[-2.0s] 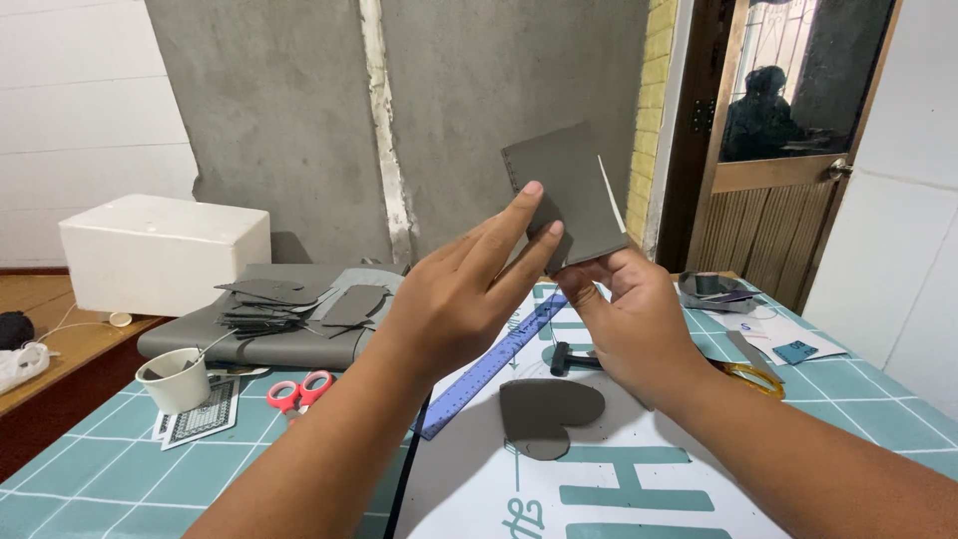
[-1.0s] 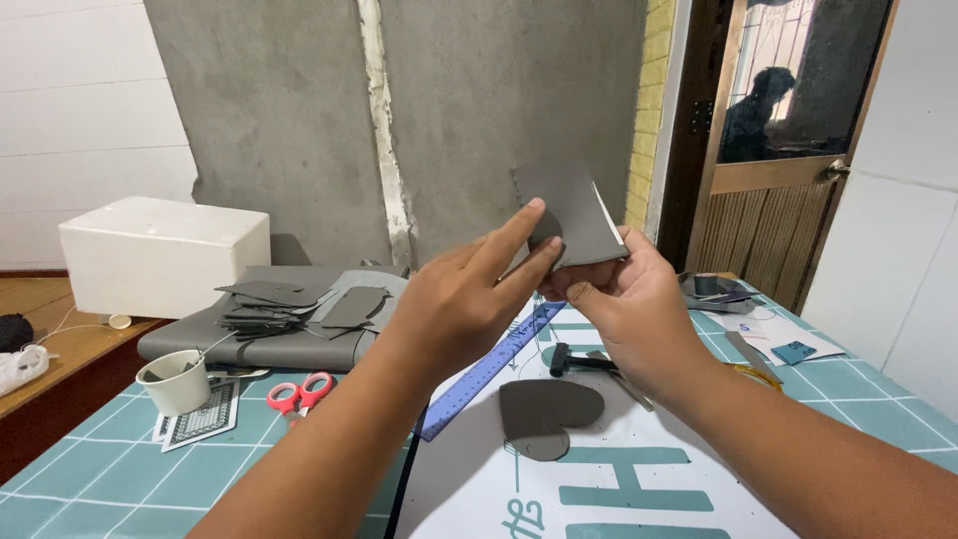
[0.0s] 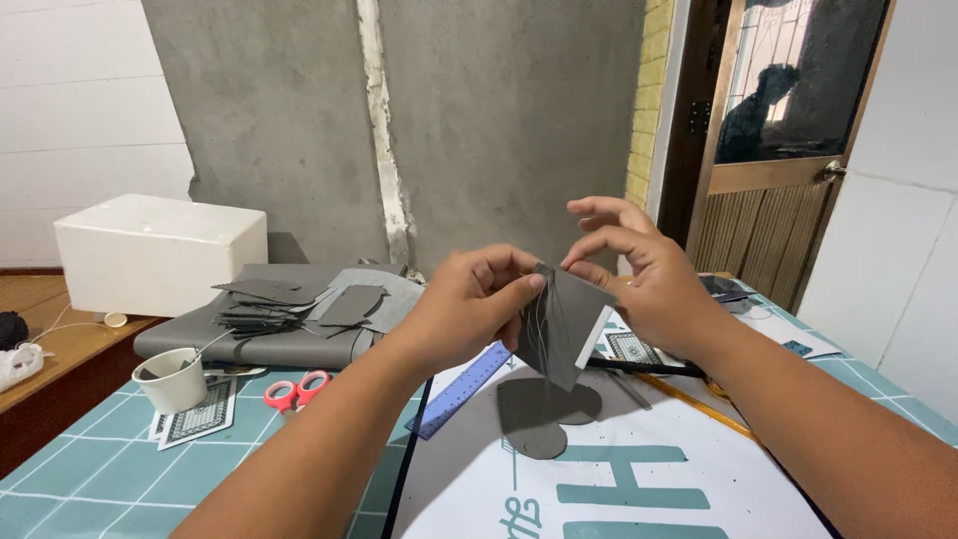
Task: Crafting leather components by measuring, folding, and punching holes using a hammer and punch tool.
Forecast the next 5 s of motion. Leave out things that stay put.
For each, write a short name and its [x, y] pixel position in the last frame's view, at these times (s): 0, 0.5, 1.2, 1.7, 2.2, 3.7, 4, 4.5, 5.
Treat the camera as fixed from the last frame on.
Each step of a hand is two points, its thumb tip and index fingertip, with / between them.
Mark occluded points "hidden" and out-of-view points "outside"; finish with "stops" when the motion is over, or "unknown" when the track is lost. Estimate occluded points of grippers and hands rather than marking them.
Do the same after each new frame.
grey leather card holder with stitching thread: [560, 322] [548, 312] [526, 310] [523, 314] [522, 318] [533, 321] [542, 323] [546, 265] [547, 250]
left hand: [532, 283]/[548, 279] [521, 273]/[529, 277] [502, 271]/[505, 283] [500, 274]/[501, 289] [501, 278]/[506, 292] [511, 283]/[515, 292] [516, 288]/[524, 294] [513, 298]/[531, 276] [516, 295]/[537, 265]
right hand: [567, 269]/[563, 260] [688, 190]/[677, 199] [796, 205]/[758, 200] [806, 237]/[804, 222] [810, 247]/[807, 226] [804, 244]/[793, 233] [709, 242]/[706, 239] [585, 264]/[578, 256] [583, 255]/[550, 245]

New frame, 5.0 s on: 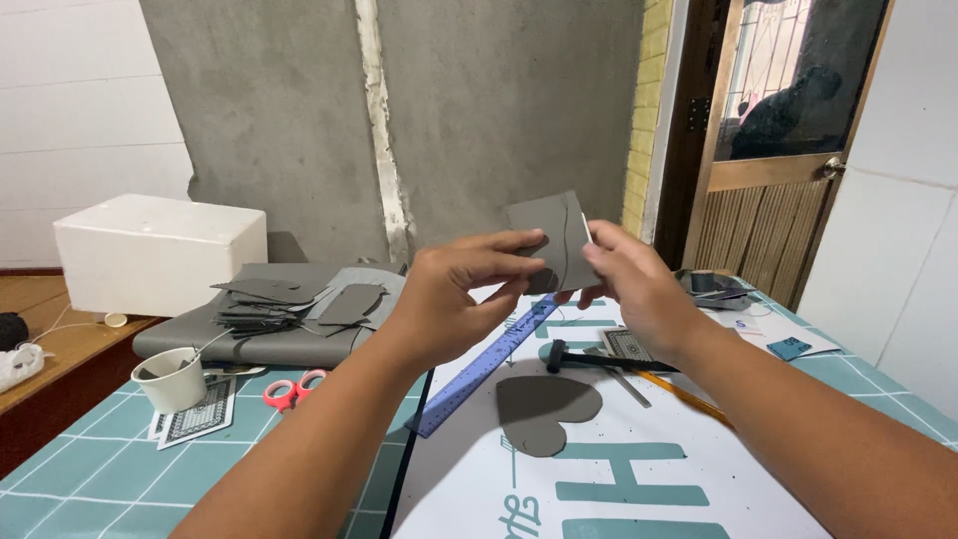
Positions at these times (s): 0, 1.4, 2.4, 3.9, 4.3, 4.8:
grey leather card holder with stitching thread: [552, 243] [545, 242] [544, 247] [556, 238] [557, 259] [565, 279]
left hand: [522, 287]/[543, 257] [557, 289]/[534, 278] [480, 224]/[488, 235] [519, 286]/[530, 261] [523, 283]/[533, 284] [541, 350]/[552, 324]
right hand: [589, 247]/[554, 238] [560, 266]/[560, 267] [564, 264]/[560, 267] [574, 254]/[578, 268] [582, 238]/[580, 243] [575, 241]/[573, 243]

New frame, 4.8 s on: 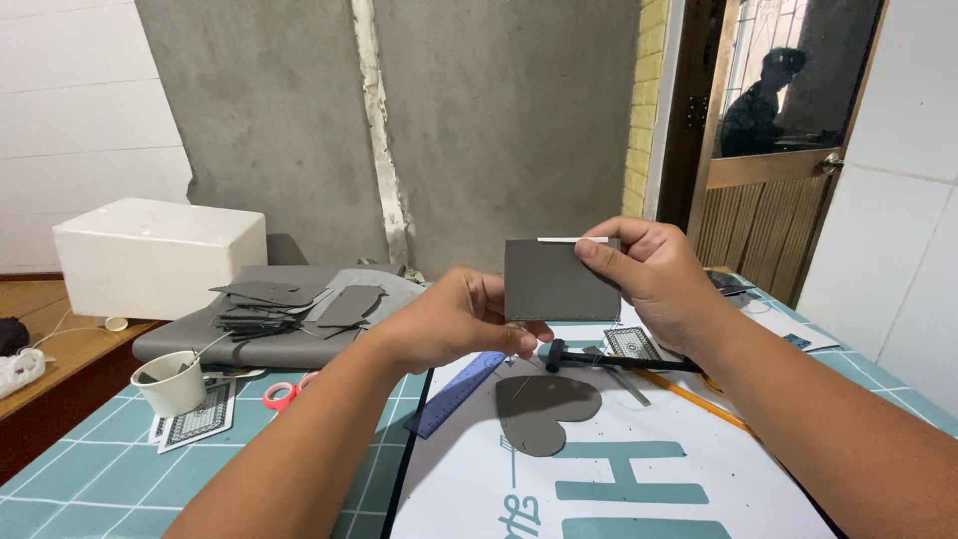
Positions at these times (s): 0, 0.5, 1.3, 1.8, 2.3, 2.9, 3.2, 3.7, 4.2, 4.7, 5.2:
grey leather card holder with stitching thread: [561, 280] [561, 282] [557, 280] [550, 286] [533, 279] [534, 285] [534, 284] [537, 253] [555, 265] [566, 267] [540, 264]
left hand: [538, 351]/[549, 325] [521, 355]/[521, 342] [511, 333]/[511, 337] [519, 330]/[521, 339] [523, 319]/[523, 330] [529, 328]/[536, 316] [529, 334]/[535, 314] [514, 281]/[519, 278] [530, 276]/[537, 257] [526, 272]/[532, 258] [506, 252]/[510, 239]
right hand: [570, 242]/[568, 245] [571, 250]/[571, 247] [582, 235]/[574, 244] [579, 250]/[570, 256] [573, 253]/[571, 271] [572, 254]/[570, 270] [573, 257]/[571, 271] [578, 262]/[576, 260] [556, 274]/[558, 268] [562, 282]/[565, 260] [569, 253]/[574, 247]

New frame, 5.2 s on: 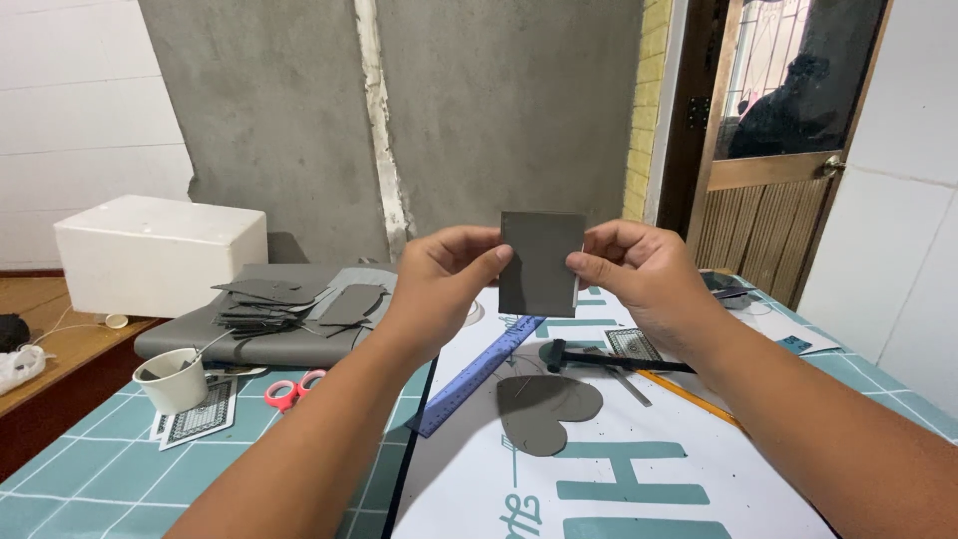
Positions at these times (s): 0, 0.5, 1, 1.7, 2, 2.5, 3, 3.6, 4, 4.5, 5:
grey leather card holder with stitching thread: [540, 264] [538, 264] [535, 264] [539, 273] [538, 274] [535, 268] [528, 258] [523, 269] [524, 277] [537, 283] [537, 285]
left hand: [507, 251]/[511, 239] [517, 259]/[526, 260] [515, 260]/[524, 262] [512, 269]/[522, 271] [513, 268]/[523, 270] [507, 264]/[515, 268] [501, 261]/[506, 269] [498, 271]/[505, 281] [498, 281]/[506, 287] [509, 285]/[518, 287] [509, 288]/[517, 294]
right hand: [570, 253]/[575, 247] [574, 247]/[576, 251] [573, 249]/[571, 253] [580, 260]/[575, 265] [578, 261]/[572, 269] [572, 255]/[563, 271] [569, 257]/[561, 286] [567, 266]/[559, 299] [566, 267]/[568, 307] [578, 253]/[580, 308] [576, 249]/[571, 303]

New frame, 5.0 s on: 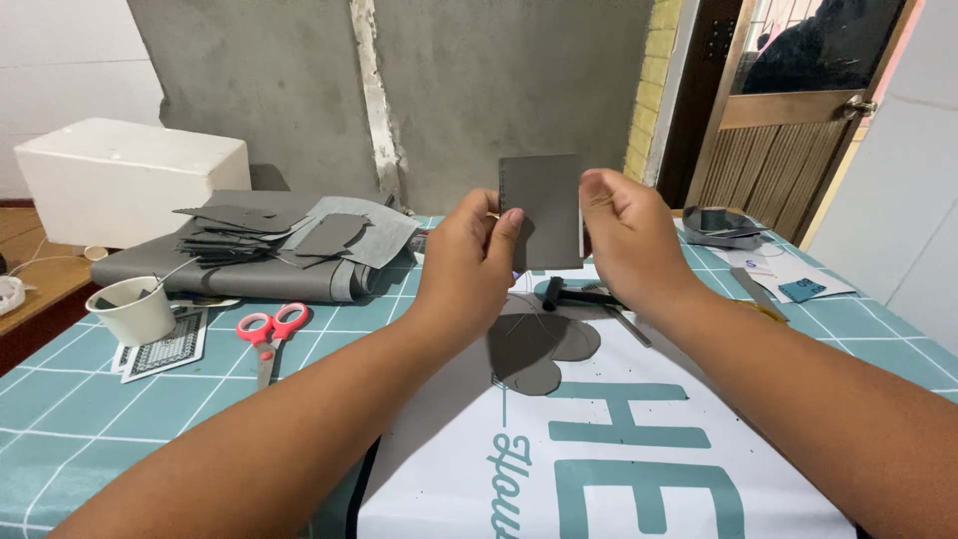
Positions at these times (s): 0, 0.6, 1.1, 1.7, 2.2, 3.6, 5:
grey leather card holder with stitching thread: [540, 213] [552, 210] [566, 177] [561, 250] [559, 272] [566, 307] [560, 330]
metal pronged punch tool: [633, 329] [633, 329] [633, 329] [633, 329] hidden hidden [607, 268]
left hand: [508, 216]/[517, 223] [516, 213]/[532, 223] [549, 271]/[562, 252] [500, 330]/[497, 274] [504, 325]/[511, 281] [550, 373]/[595, 316] [533, 367]/[542, 370]
right hand: [588, 170]/[577, 233] [586, 184]/[588, 213] [606, 160]/[601, 181] [586, 243]/[601, 256] [579, 262]/[575, 287] [580, 339]/[566, 315] [640, 269]/[639, 280]

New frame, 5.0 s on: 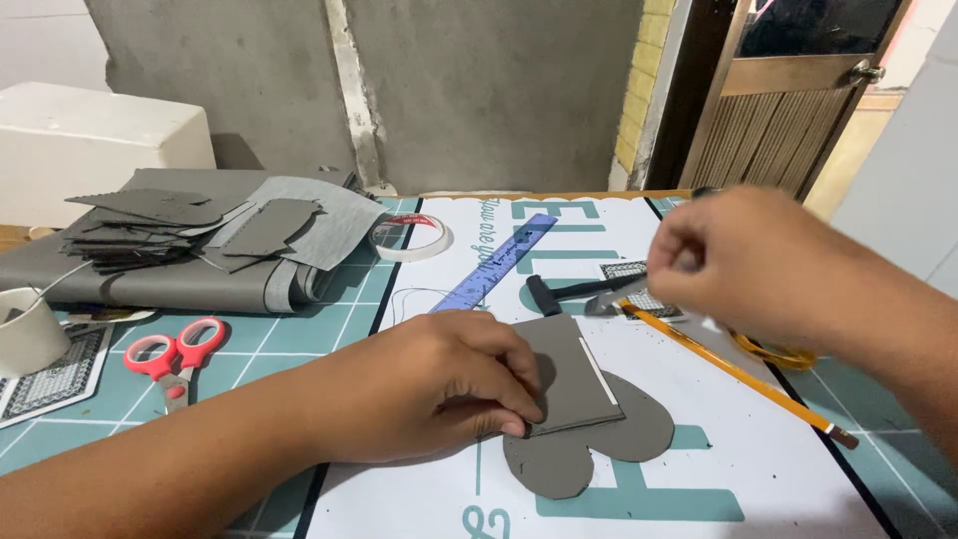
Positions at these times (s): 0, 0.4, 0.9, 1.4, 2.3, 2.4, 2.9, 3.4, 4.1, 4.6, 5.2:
grey leather card holder with stitching thread: [560, 374] [560, 376] [561, 375] [546, 372] [537, 372] [536, 372] [537, 371] [537, 371] [596, 383] stops
metal pronged punch tool: [624, 292] [623, 301] [613, 280] [580, 337] [564, 354] [563, 354] [562, 355] [566, 357] [565, 358] [549, 357] [568, 375]
left hand: [524, 427]/[536, 429] [527, 421]/[540, 417] [525, 423]/[536, 423] [524, 424]/[539, 419] [512, 425]/[527, 431] [512, 425]/[527, 431] [514, 425]/[526, 434] [511, 425]/[526, 432] [518, 405]/[534, 393] [567, 362]/[541, 368] [578, 372]/[548, 378]
right hand: [660, 284]/[658, 296] [622, 267]/[635, 287] [597, 323]/[601, 330] [567, 384]/[562, 394] [555, 413]/[544, 407] [554, 412]/[545, 407] [554, 413]/[546, 409] [553, 415]/[543, 411] [548, 419]/[555, 424] [548, 419]/[554, 417] [602, 456]/[595, 409]

